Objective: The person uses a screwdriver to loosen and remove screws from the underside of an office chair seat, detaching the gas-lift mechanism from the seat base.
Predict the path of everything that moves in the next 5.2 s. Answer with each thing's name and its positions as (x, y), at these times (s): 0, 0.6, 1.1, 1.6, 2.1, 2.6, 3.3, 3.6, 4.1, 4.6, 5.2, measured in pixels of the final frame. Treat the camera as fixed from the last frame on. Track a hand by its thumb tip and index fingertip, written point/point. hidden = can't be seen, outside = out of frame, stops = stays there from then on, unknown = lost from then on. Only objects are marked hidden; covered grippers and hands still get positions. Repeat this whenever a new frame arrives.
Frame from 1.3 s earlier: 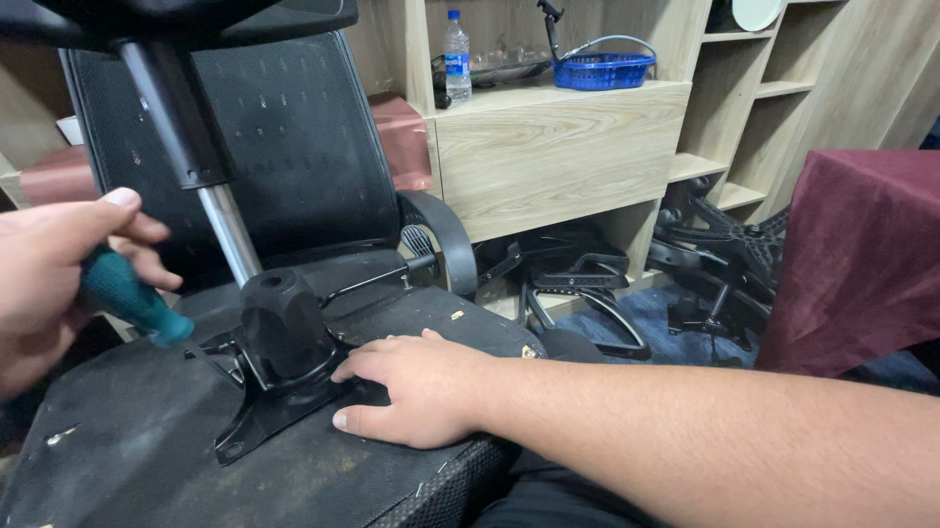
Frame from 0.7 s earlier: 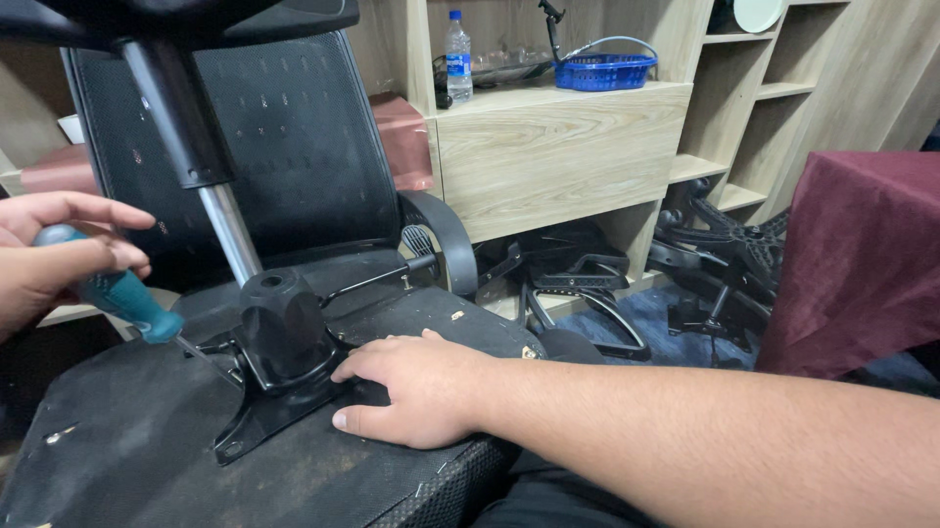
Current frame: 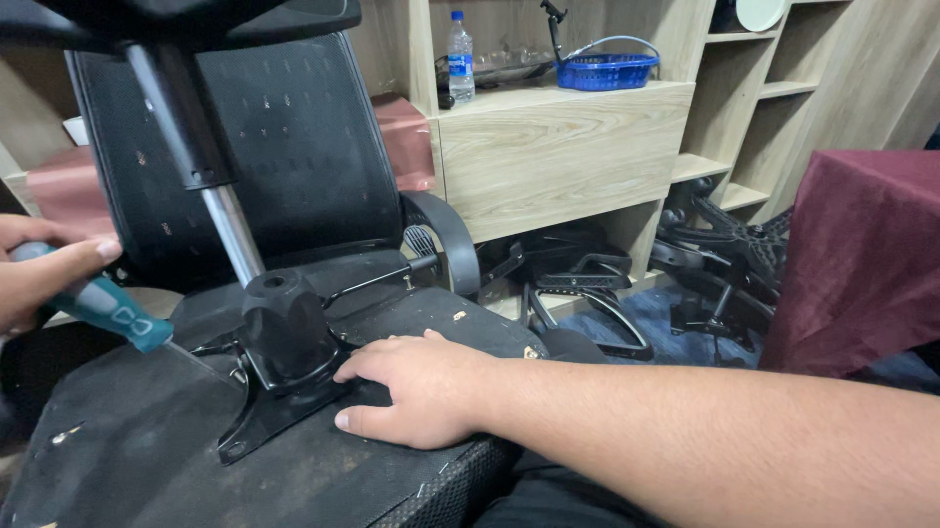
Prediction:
teal-handled screwdriver: (128, 320) (129, 324) (128, 327) (158, 316) (152, 310) (121, 327) (106, 362) (118, 331) (123, 323) (119, 329) (118, 335)
left hand: (104, 259)/(92, 263) (117, 258)/(94, 268) (108, 250)/(89, 261) (150, 248)/(151, 226) (127, 258)/(134, 229) (92, 267)/(75, 275) (89, 298)/(70, 337) (66, 293)/(93, 266) (84, 286)/(82, 257) (95, 287)/(97, 263) (79, 291)/(104, 266)

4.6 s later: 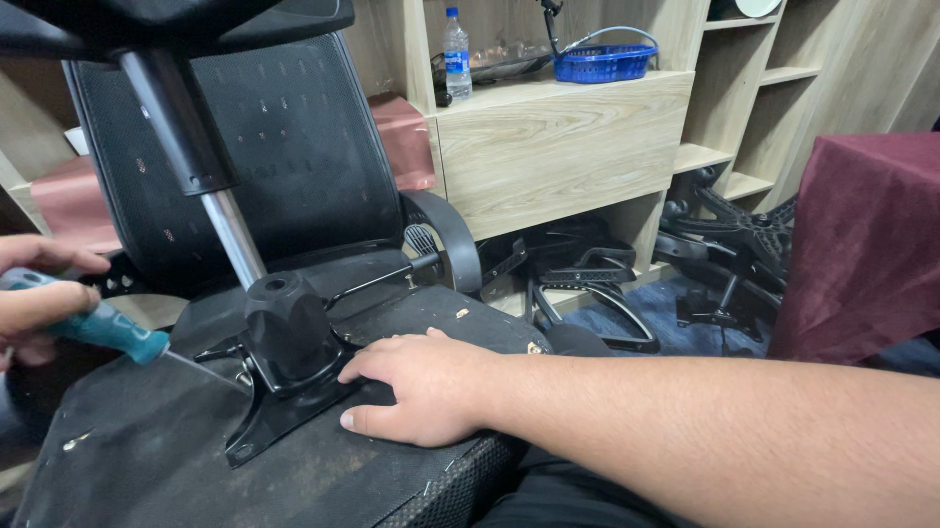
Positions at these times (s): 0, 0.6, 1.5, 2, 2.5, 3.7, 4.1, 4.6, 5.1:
teal-handled screwdriver: (125, 334) (124, 341) (136, 330) (128, 327) (128, 328) (143, 324) (128, 339) stops
left hand: (99, 294)/(100, 270) (83, 298)/(107, 273) (114, 280)/(115, 265) (76, 302)/(96, 265) (98, 295)/(104, 274) (104, 285)/(107, 239) (89, 274)/(83, 298) (98, 264)/(78, 294) (86, 270)/(88, 271)

